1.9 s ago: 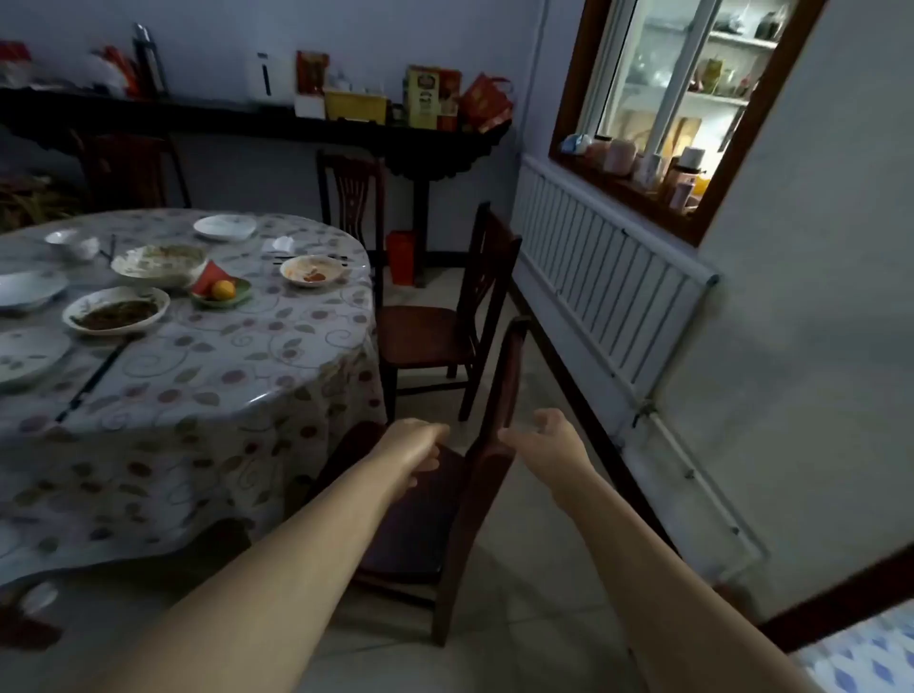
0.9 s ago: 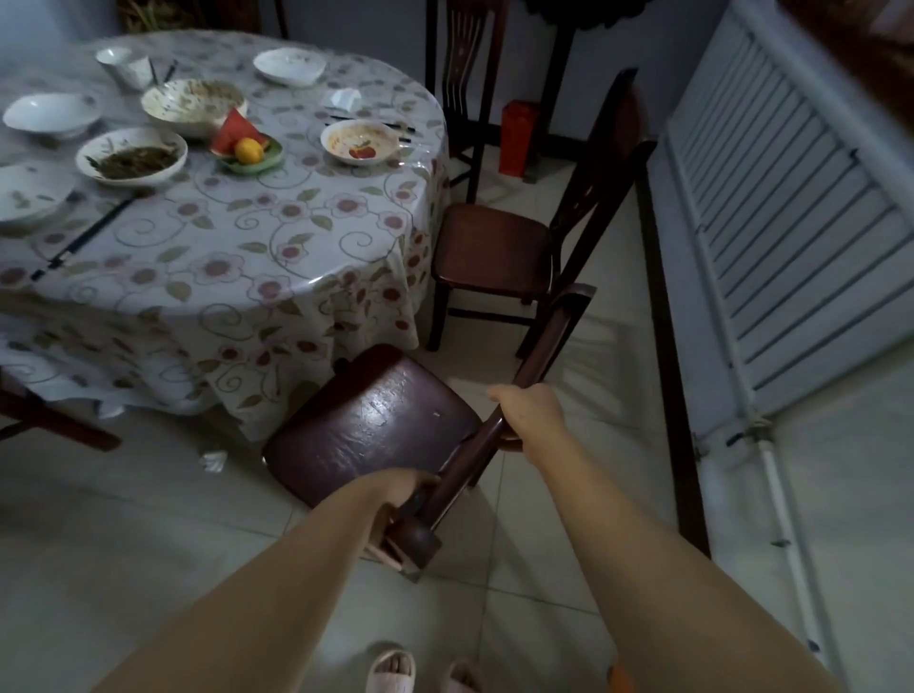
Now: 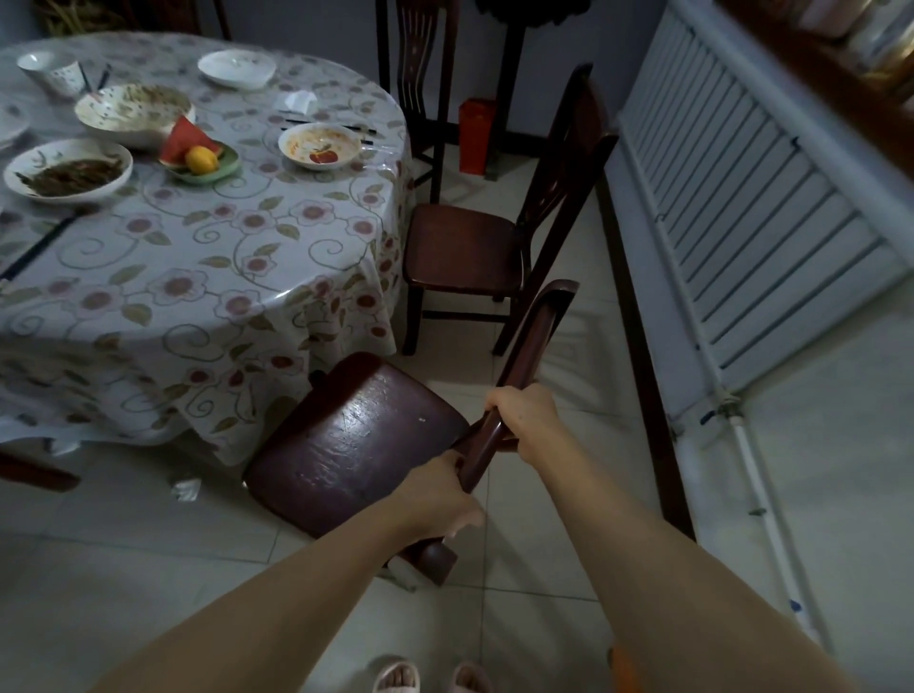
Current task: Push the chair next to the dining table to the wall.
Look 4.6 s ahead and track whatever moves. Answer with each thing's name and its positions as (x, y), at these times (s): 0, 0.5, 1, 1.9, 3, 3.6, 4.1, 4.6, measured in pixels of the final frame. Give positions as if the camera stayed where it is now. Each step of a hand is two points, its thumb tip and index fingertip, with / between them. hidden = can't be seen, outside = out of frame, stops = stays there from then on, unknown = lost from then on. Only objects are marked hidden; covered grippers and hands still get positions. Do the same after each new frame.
dark red wooden chair: (417, 450) (453, 454) (543, 434) (663, 449) (694, 478) (715, 493) (719, 501) (720, 478)
left hand: (477, 517)/(476, 482) (533, 484)/(535, 467) (728, 466)/(725, 457) outside outside outside outside outside/(901, 340)
right hand: (485, 406)/(495, 394) (538, 376)/(548, 364) (714, 364)/(710, 349) outside/(899, 354) outside outside outside outside

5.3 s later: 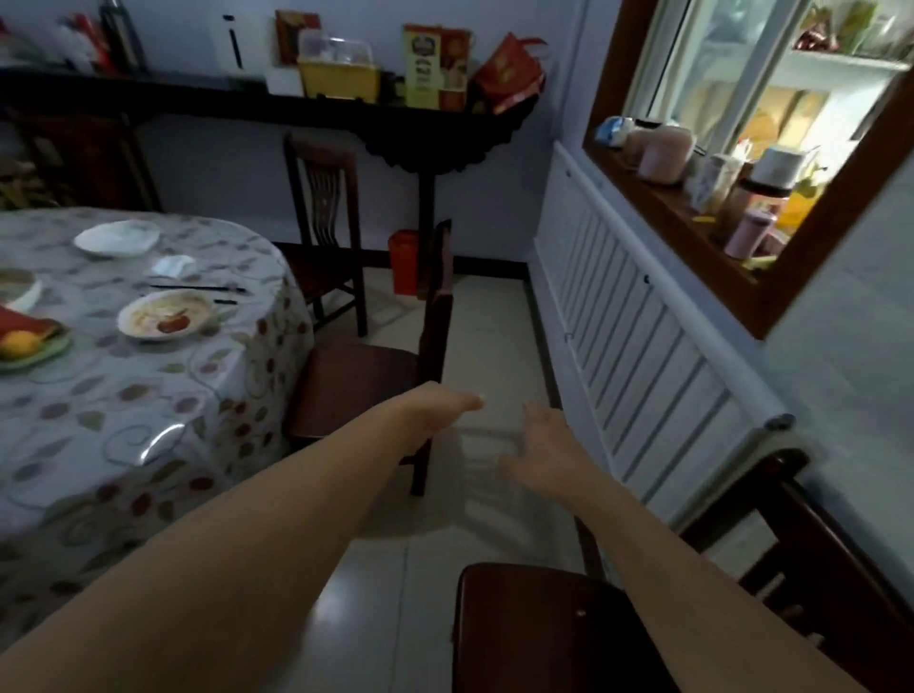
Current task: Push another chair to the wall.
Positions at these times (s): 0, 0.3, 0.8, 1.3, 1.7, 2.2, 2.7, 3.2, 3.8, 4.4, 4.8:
dark red wooden chair: (393, 369) (393, 369) (393, 369) (420, 360) (432, 373) (433, 368) (488, 361) (551, 386) (562, 391) (559, 388) (554, 372)
left hand: (486, 395)/(449, 398) (394, 336)/(373, 346) (409, 266)/(394, 282) (443, 241)/(421, 253) (460, 242)/(439, 261) (452, 251)/(453, 253) (514, 245)/(513, 242) (606, 270)/(593, 284) (629, 276)/(614, 289) (628, 268)/(610, 284) (582, 250)/(569, 264)
right hand: (490, 451)/(520, 402) (403, 384)/(439, 351) (407, 296)/(432, 276) (430, 274)/(458, 253) (437, 279)/(449, 269) (440, 280)/(442, 279) (501, 273)/(504, 273) (598, 302)/(595, 298) (622, 306)/(621, 302) (622, 307)/(634, 300) (596, 282)/(619, 264)

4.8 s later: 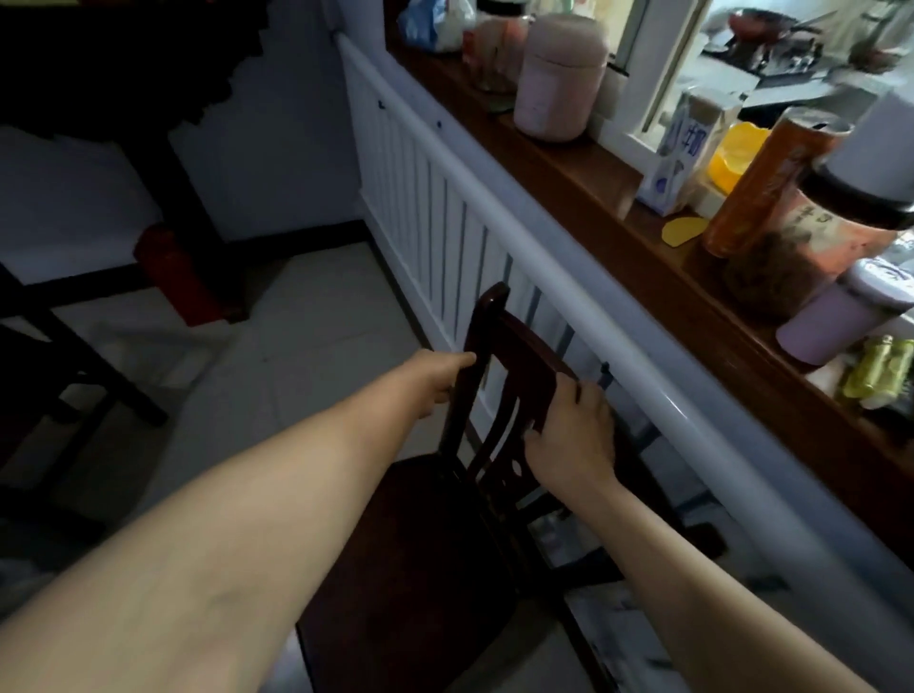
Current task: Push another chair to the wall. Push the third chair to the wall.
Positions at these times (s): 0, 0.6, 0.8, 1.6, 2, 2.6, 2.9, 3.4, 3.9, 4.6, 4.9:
dark red wooden chair: (478, 507) (448, 495) (448, 495) hidden hidden hidden hidden hidden hidden hidden hidden
dark red wooden chair: (43, 379) (43, 379) (43, 379) (43, 379) (43, 379) (23, 342) (28, 343) (25, 344) (24, 336) (123, 246) (192, 235)
left hand: (479, 352)/(456, 364) (110, 353)/(120, 359) outside outside outside outside outside outside outside outside/(6, 86) (114, 72)/(119, 87)
right hand: (531, 430)/(560, 372) (201, 422)/(252, 348) (26, 429)/(86, 351) outside outside outside outside outside outside (18, 119)/(16, 112) (125, 123)/(123, 115)

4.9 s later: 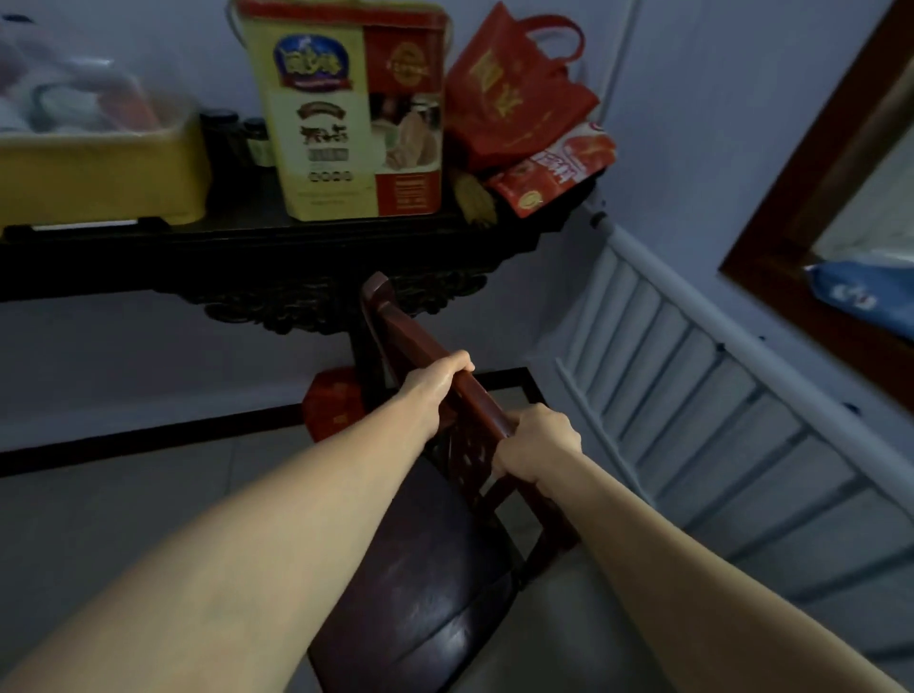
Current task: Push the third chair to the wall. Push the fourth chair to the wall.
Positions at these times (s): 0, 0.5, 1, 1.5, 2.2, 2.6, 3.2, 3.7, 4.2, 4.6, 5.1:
dark red wooden chair: (443, 493) (564, 523) (625, 541) (675, 541) (695, 550) (704, 555) (698, 552) (628, 557) (628, 557) (628, 557) hidden
left hand: (476, 370)/(469, 382) (634, 411)/(626, 415) (744, 427)/(712, 435) (803, 433)/(766, 436) (825, 428)/(773, 435) (833, 431)/(781, 437) (819, 417)/(770, 431) (644, 384)/(608, 397) (290, 426)/(278, 438) outside outside
right hand: (499, 466)/(491, 446) (658, 506)/(645, 475) (757, 517)/(761, 506) (814, 514)/(816, 510) (828, 508)/(843, 479) (854, 497)/(869, 464) (828, 507)/(836, 464) (681, 460)/(682, 410) (368, 493)/(362, 428) (86, 573)/(71, 499) outside

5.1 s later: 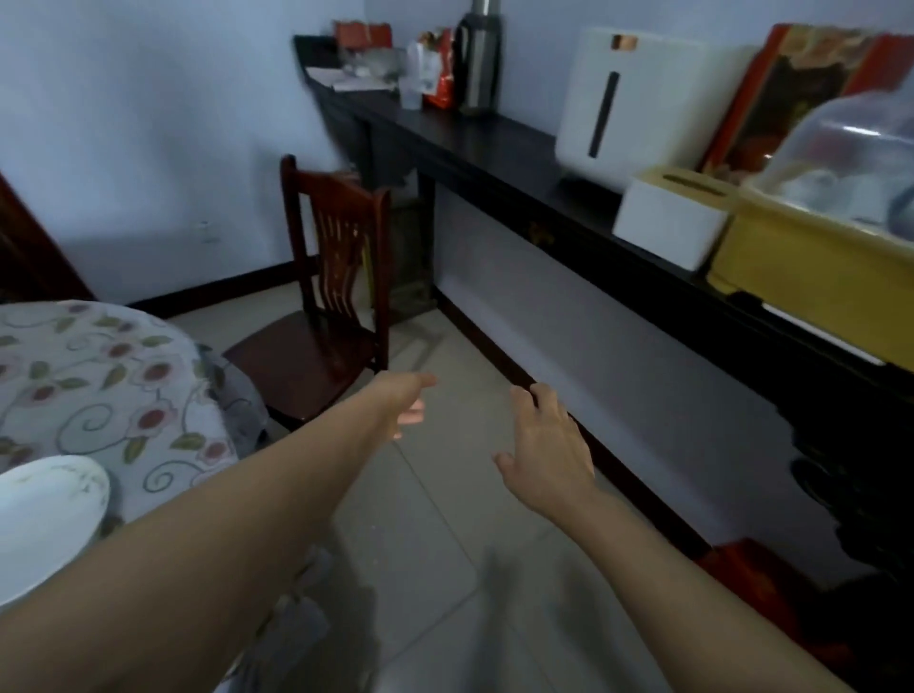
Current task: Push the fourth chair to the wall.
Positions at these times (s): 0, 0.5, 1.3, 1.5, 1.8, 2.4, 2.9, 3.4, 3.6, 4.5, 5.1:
dark red wooden chair: (321, 314) (321, 314) (321, 314) (335, 309) (339, 315) (350, 320) (336, 314) (290, 283) (280, 262) (261, 200) (253, 190)
left hand: (438, 374)/(415, 382) (396, 278)/(388, 296) (343, 179)/(340, 198) (333, 171)/(332, 188) (331, 171)/(332, 188) (335, 175)/(328, 198) (315, 174)/(307, 187) (248, 152)/(242, 166) (238, 133)/(233, 151) (220, 91)/(221, 107) (214, 94)/(215, 112)
right hand: (493, 449)/(512, 389) (440, 305)/(445, 259) (364, 191)/(360, 157) (353, 183)/(348, 152) (349, 189)/(346, 161) (347, 196)/(336, 166) (330, 192)/(317, 184) (278, 164)/(265, 156) (272, 148)/(250, 140) (255, 106)/(240, 103) (244, 104)/(231, 104)

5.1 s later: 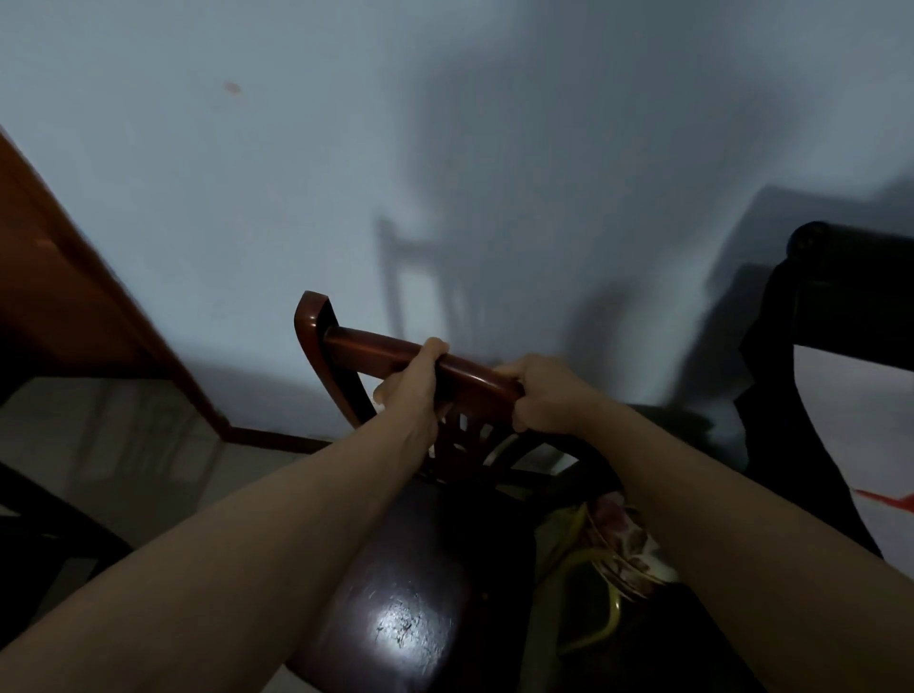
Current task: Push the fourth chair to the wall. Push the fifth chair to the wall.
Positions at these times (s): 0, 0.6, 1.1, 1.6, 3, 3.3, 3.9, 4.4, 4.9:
dark red wooden chair: (443, 493) (491, 431) (494, 406) (479, 398) (468, 411) (468, 417) (450, 426) stops
left hand: (449, 345)/(434, 367) (495, 293)/(476, 315) (496, 280)/(475, 298) (479, 276)/(460, 296) (472, 298)/(471, 306) (459, 304)/(464, 312) (388, 298)/(384, 309) outside/(16, 407) outside
right hand: (513, 417)/(476, 393) (542, 350)/(532, 331) (544, 322)/(556, 311) (525, 310)/(532, 298) (532, 336)/(539, 282) (529, 339)/(538, 284) (461, 358)/(452, 295) (181, 414)/(168, 317) outside

